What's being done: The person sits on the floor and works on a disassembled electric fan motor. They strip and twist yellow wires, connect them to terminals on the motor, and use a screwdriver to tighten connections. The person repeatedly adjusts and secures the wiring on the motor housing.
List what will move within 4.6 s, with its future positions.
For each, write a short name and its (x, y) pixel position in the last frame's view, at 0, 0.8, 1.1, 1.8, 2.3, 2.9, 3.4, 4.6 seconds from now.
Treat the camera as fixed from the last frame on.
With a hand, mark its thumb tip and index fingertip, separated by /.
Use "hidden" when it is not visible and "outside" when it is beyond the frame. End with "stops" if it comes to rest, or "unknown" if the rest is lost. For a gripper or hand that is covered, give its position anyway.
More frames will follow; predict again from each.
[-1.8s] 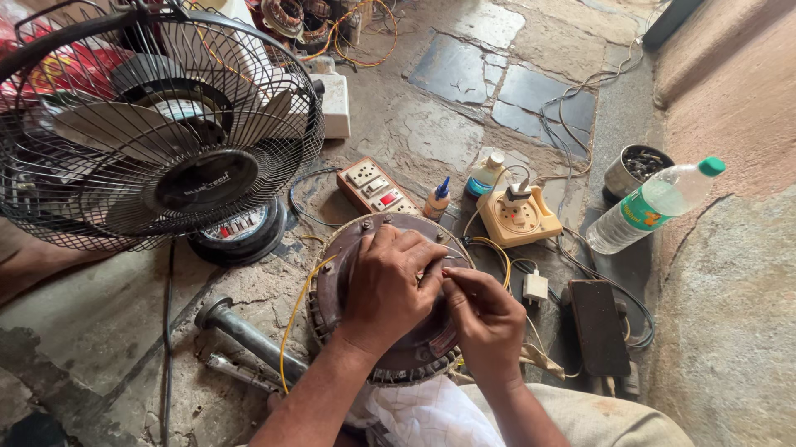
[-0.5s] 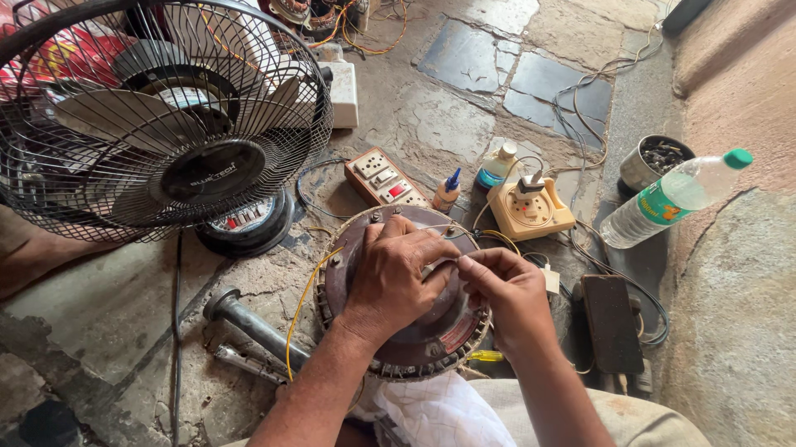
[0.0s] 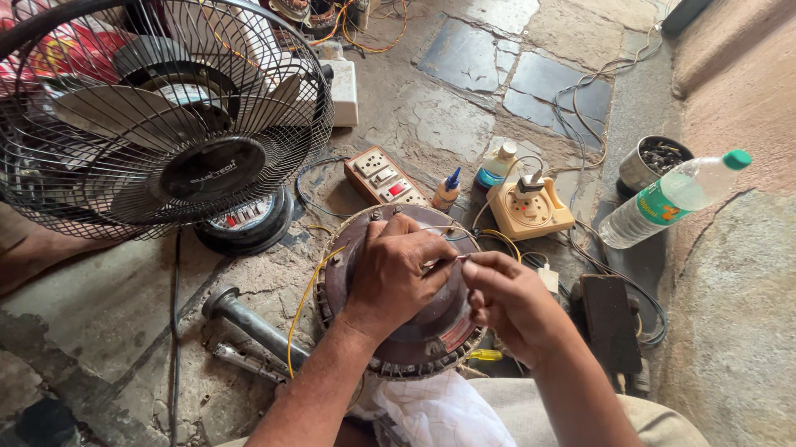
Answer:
right hand: (472, 270)/(466, 266) (473, 268)/(467, 270) (471, 268)/(477, 261) (473, 263)/(472, 269) (475, 273)/(487, 272) (471, 275)/(482, 263) (494, 266)/(503, 266) (475, 262)/(477, 259)

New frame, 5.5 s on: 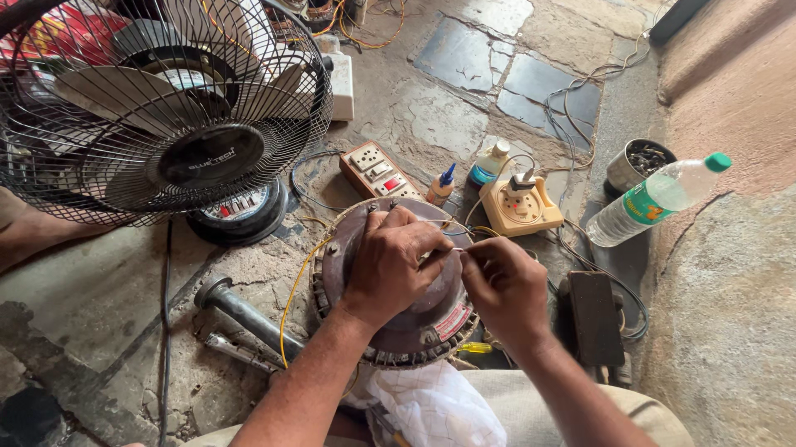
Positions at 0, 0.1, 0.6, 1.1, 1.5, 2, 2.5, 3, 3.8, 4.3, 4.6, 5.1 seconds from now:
yellow twin test wire with plug: (287, 308) (287, 308) (287, 308) (287, 308) (266, 338) (292, 336) (292, 347) (376, 372) (262, 275) (242, 289) (223, 301) (236, 305)
left hand: (448, 262)/(446, 248) (446, 260)/(445, 247) (444, 261)/(447, 249) (321, 209)/(310, 181) (264, 258)/(271, 266) (317, 261)/(332, 253) (267, 266)/(281, 278) (347, 330)/(368, 344) (267, 287)/(267, 292) (244, 295)/(235, 295) (233, 299)/(216, 303) (246, 306)/(230, 310)
right hand: (465, 259)/(470, 254) (465, 256)/(463, 258) (461, 262)/(469, 254) (528, 294)/(523, 299) (505, 306)/(509, 304) (492, 315)/(498, 308) (483, 315)/(477, 310) (419, 317)/(385, 334) (470, 226)/(474, 210) (470, 204)/(464, 188) (424, 192)/(427, 188) (419, 193)/(419, 189)

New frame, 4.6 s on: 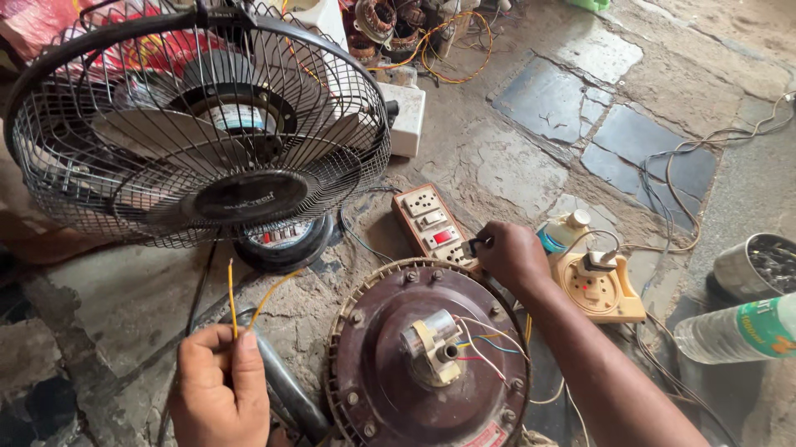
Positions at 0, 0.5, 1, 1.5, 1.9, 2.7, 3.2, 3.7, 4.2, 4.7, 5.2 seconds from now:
yellow twin test wire with plug: (239, 335) (252, 340) (258, 341) (421, 430) (436, 384) (429, 379) (423, 382) stops
left hand: (248, 336)/(232, 336) (260, 345)/(244, 345) (267, 344)/(255, 347) (424, 434)/(411, 437) (433, 410)/(428, 391) (427, 397)/(420, 384) (416, 399)/(412, 385) (414, 401)/(408, 388) stops
right hand: (477, 246)/(481, 241) (471, 246)/(472, 241) (488, 231)/(481, 216) (449, 433)/(428, 399) (554, 335)/(546, 324) (526, 340)/(524, 321) (526, 344)/(522, 323) (526, 342)/(524, 321) (535, 343)/(533, 320) (534, 348)/(531, 325) (541, 346)/(538, 324)

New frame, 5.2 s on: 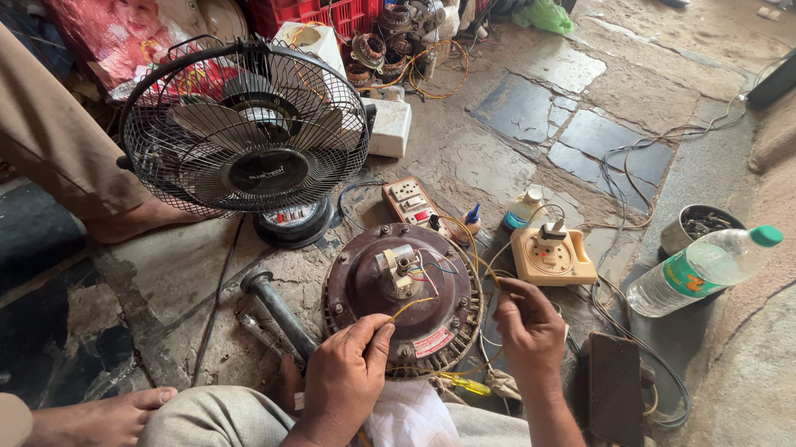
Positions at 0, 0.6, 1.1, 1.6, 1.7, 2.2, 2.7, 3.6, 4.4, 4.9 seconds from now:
yellow twin test wire with plug: (396, 317) (413, 341) (350, 347) (307, 348) (312, 351) (312, 355) (315, 362) (317, 349) (325, 358) (328, 362)
left hand: (389, 327)/(386, 321) (398, 348)/(398, 352) (334, 324)/(340, 330) (300, 301)/(307, 308) (304, 304)/(314, 310) (305, 296)/(314, 303) (301, 284)/(307, 283) (301, 260)/(300, 258) (286, 278)/(288, 277) (311, 282)/(319, 280)
right hand: (505, 298)/(503, 281) (447, 345)/(444, 337) (480, 320)/(483, 305) (441, 238)/(458, 233) (441, 239)/(459, 238) (463, 223)/(480, 230) (516, 366)/(531, 361) (481, 379)/(489, 366) (453, 385)/(458, 387) (476, 345)/(489, 289)

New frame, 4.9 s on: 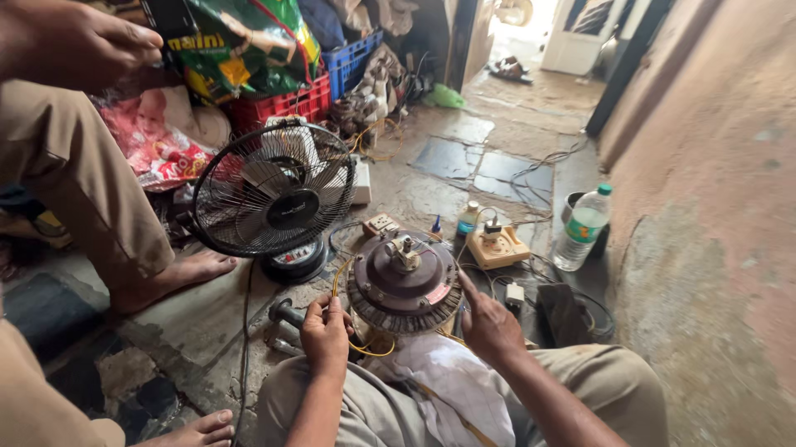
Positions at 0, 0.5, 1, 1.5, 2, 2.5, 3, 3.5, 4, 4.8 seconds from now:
yellow twin test wire with plug: (361, 349) (340, 370) (331, 387) (330, 385) (331, 385) (379, 308) (399, 257) (397, 256) (397, 256) (391, 268)
left hand: (336, 287)/(340, 286) (315, 316)/(319, 319) (299, 324)/(309, 324) (302, 324)/(311, 324) (300, 326)/(309, 331) (384, 268)/(383, 261) (425, 253)/(422, 243) (426, 251)/(417, 250) (427, 252)/(417, 251) (413, 266)/(410, 252)
right hand: (467, 314)/(464, 269) (468, 303)/(462, 293) (463, 304)/(459, 294) (458, 311)/(455, 301) (457, 313)/(453, 303) (451, 266)/(450, 268) (434, 264)/(434, 269) (434, 259)/(436, 262) (443, 263)/(440, 266) (432, 282)/(430, 285)

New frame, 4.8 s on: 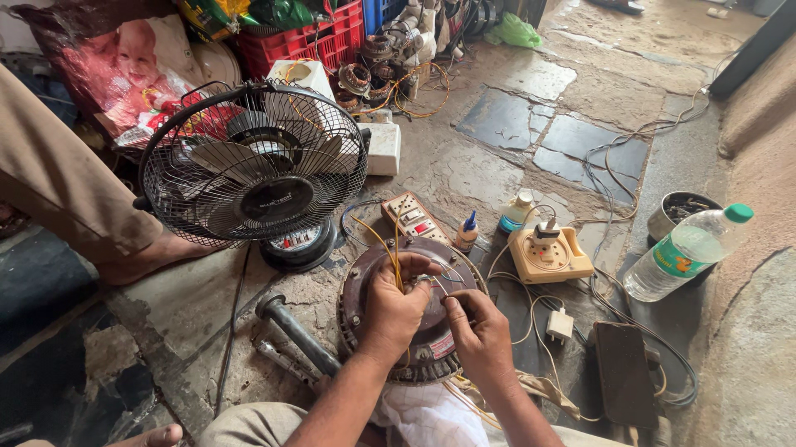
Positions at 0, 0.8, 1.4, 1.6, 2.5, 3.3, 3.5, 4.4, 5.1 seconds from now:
yellow twin test wire with plug: (399, 279) (325, 316) (275, 374) (276, 377) (288, 372) (295, 366) (290, 365) (301, 385) (257, 332)
left hand: (428, 280)/(426, 263) (322, 275)/(337, 274) (248, 287)/(242, 294) (250, 284)/(243, 294) (268, 285)/(260, 291) (276, 282)/(269, 288) (267, 281)/(260, 285) (283, 302)/(276, 303) (261, 335)/(249, 336)
right hand: (449, 302)/(448, 304) (511, 291)/(509, 292) (535, 333)/(538, 329) (494, 367)/(498, 365) (444, 358)/(449, 352) (455, 350)/(467, 329) (484, 332)/(503, 296) (511, 243)/(516, 236) (445, 239)/(444, 235)

